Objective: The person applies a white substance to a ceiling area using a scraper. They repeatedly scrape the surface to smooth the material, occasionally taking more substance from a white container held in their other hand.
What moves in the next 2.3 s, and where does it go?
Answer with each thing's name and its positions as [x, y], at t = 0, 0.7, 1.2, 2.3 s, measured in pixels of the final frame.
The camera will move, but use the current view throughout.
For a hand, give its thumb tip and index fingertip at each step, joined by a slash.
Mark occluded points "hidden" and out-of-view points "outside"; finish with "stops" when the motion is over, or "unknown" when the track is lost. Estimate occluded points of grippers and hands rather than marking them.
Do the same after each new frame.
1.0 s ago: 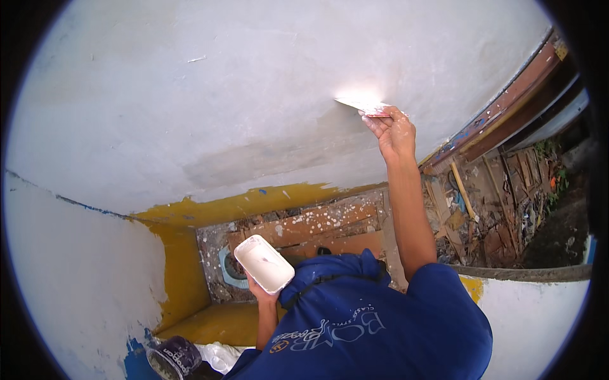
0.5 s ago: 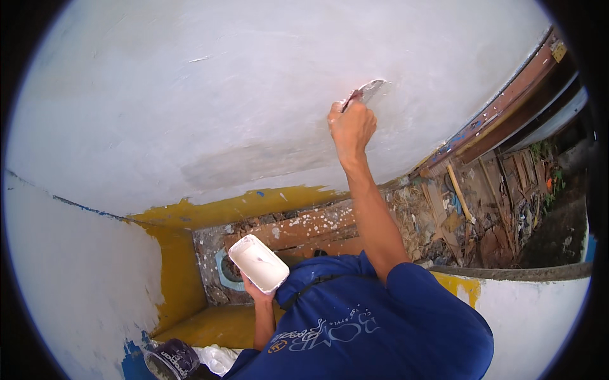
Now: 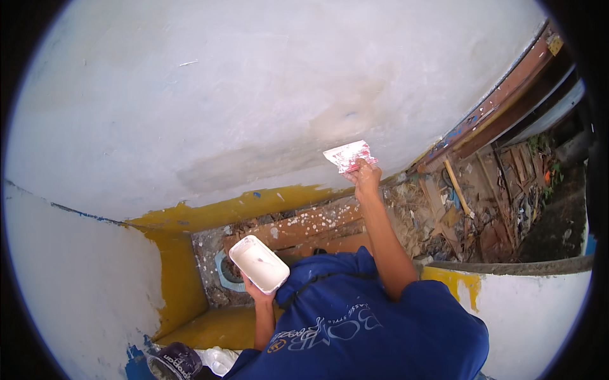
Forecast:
white and pink putty scraper: [349, 156] [383, 85] [317, 98] [404, 96]
right hand: [357, 160]/[354, 159] [399, 95]/[390, 93] [311, 125]/[319, 129] [409, 106]/[406, 109]

